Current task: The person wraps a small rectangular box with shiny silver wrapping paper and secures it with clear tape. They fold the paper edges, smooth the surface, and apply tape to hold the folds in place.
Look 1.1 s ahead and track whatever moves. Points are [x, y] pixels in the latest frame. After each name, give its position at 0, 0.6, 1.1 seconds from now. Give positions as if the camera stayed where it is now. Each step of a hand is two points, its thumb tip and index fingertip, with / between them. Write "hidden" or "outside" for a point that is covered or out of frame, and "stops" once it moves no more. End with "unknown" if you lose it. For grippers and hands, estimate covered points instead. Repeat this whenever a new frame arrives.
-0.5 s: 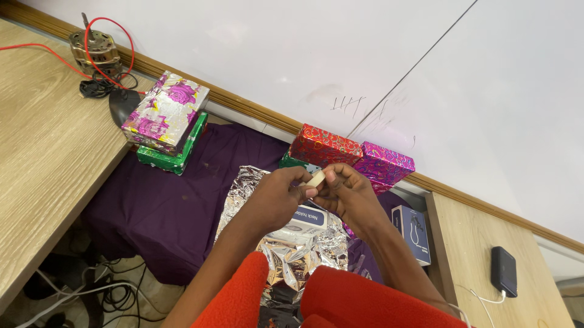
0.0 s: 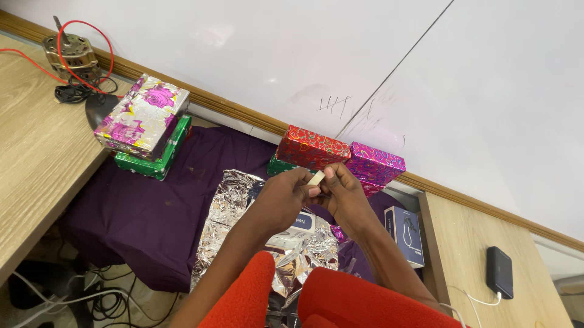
roll of clear tape: [316, 179] [343, 199] [353, 214]
left hand: [316, 186]/[317, 188] [346, 208]/[349, 211] [357, 227]/[355, 225]
right hand: [330, 168]/[322, 177] [357, 191]/[349, 195] [363, 207]/[363, 211]

